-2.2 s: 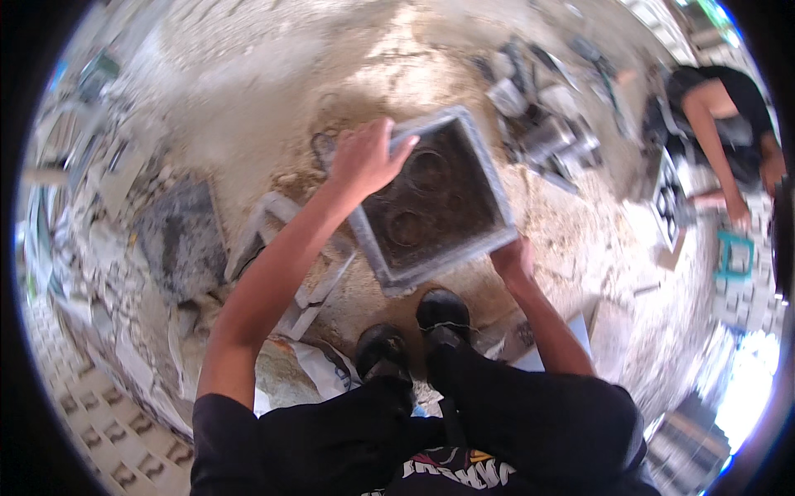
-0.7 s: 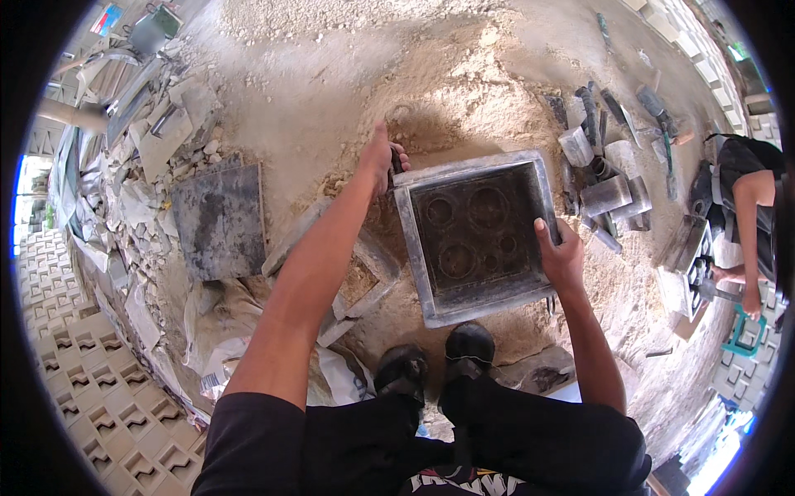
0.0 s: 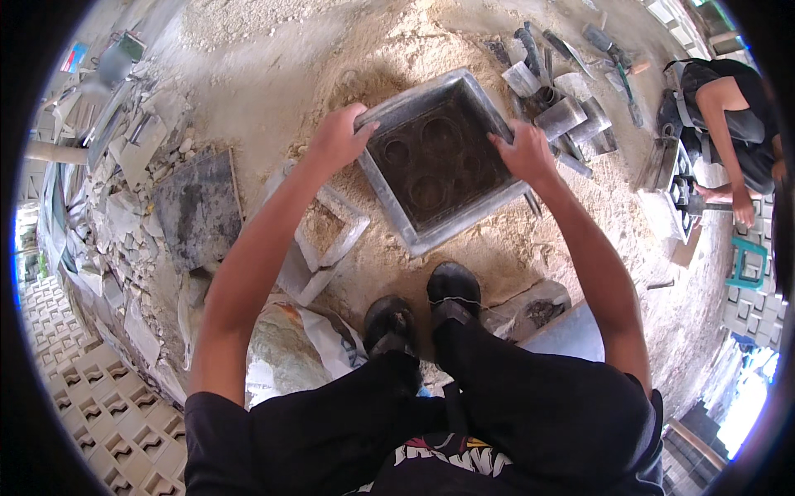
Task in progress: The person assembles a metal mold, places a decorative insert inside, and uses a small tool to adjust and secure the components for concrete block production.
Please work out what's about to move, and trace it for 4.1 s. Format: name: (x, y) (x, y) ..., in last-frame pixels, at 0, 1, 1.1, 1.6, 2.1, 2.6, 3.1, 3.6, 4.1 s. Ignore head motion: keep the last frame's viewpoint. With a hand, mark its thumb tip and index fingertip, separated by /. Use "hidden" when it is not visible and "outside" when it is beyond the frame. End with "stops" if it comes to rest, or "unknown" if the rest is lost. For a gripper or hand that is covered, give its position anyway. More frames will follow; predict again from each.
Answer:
square metal block mold: (437, 161) (447, 151) (448, 153) (445, 155) (448, 153) (447, 149) (446, 169) (451, 172) (444, 174)
left hand: (378, 123)/(367, 117) (377, 127)/(362, 126) (377, 129)/(362, 129) (378, 130)/(367, 122) (409, 104)/(399, 71) (415, 115)/(400, 100) (413, 137)/(401, 129) (412, 141)/(401, 131) (405, 132)/(388, 123)
right hand: (495, 137)/(508, 134) (495, 126)/(506, 117) (495, 125)/(505, 116) (496, 122)/(510, 114) (497, 93)/(508, 86) (471, 101)/(490, 108) (478, 128)/(492, 124) (479, 133)/(493, 129) (470, 131)/(479, 126)

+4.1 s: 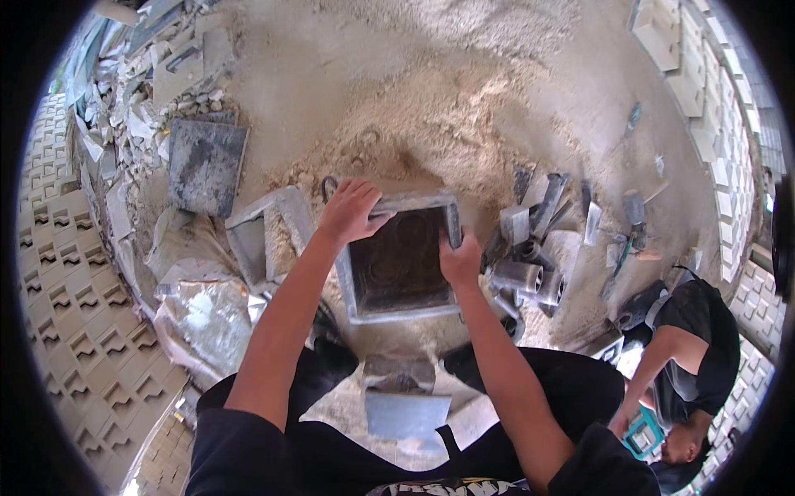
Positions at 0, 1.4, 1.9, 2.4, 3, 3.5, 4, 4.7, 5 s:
square metal block mold: (399, 258) (407, 237) (417, 260) (392, 256) (374, 284) (374, 279) (385, 272) (379, 277) (388, 278)
large metal cylinder insert: (517, 277) (517, 277) (517, 277) hidden hidden (514, 277) (453, 254) (443, 235) (428, 263)
left hand: (389, 210)/(380, 195) (354, 227)/(348, 218) (361, 184)/(373, 185) (368, 203)/(351, 185) (407, 204)/(359, 167) (439, 213)/(422, 179) (389, 218)/(370, 179) (368, 220)/(367, 197) (394, 213)/(389, 192)
right hand: (445, 233)/(458, 229) (433, 229)/(460, 216) (408, 254)/(430, 255) (433, 208)/(431, 208) (488, 195)/(484, 186) (513, 266)/(535, 237) (461, 215)/(463, 218) (462, 205)/(454, 211) (451, 234)/(449, 233)

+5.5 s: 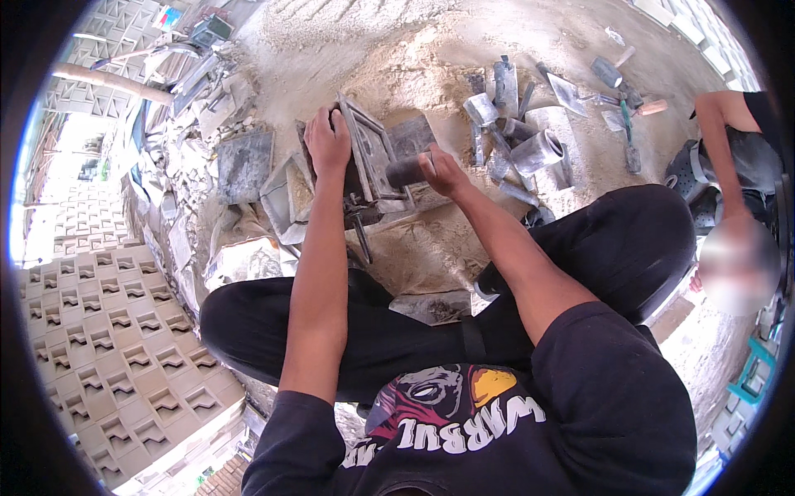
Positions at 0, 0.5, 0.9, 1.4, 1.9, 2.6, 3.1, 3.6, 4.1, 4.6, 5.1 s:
large metal cylinder insert: (537, 151) (537, 151) (537, 151) (537, 151) (537, 151) (531, 145) (392, 129) (370, 131) stops
left hand: (337, 111)/(334, 110) (336, 113)/(334, 107) (334, 116)/(333, 110) (335, 115)/(333, 108) (342, 107)/(333, 106) (348, 96)/(336, 96) (331, 101)/(335, 109) (332, 102)/(337, 107) (335, 101)/(338, 105) stops
right hand: (420, 155)/(427, 154) (394, 160)/(402, 163) (390, 176)/(399, 165) (396, 145)/(400, 161) (415, 118)/(430, 127) (518, 129)/(544, 112) (393, 103)/(410, 94) (391, 103)/(400, 102) (397, 104)/(401, 102) (400, 105)/(401, 103) (394, 109)/(393, 110)

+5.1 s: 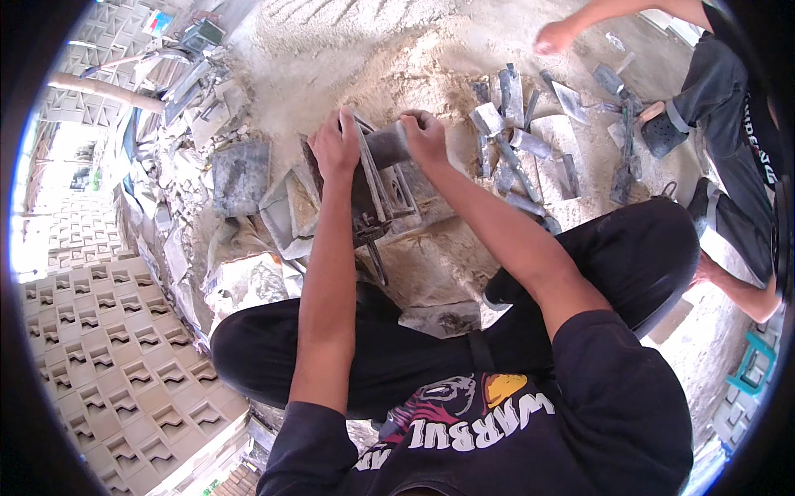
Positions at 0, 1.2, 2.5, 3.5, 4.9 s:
small metal tube insert: (530, 144) (530, 144) (525, 116) (401, 150) (400, 151)
left hand: (345, 110)/(344, 115) (338, 111)/(341, 114) (367, 107)/(356, 95) (347, 118)/(340, 110) (358, 113)/(342, 101)
right hand: (403, 118)/(400, 119) (381, 130)/(371, 139) (508, 117)/(519, 107) (407, 130)/(425, 134) (405, 135)/(400, 147)

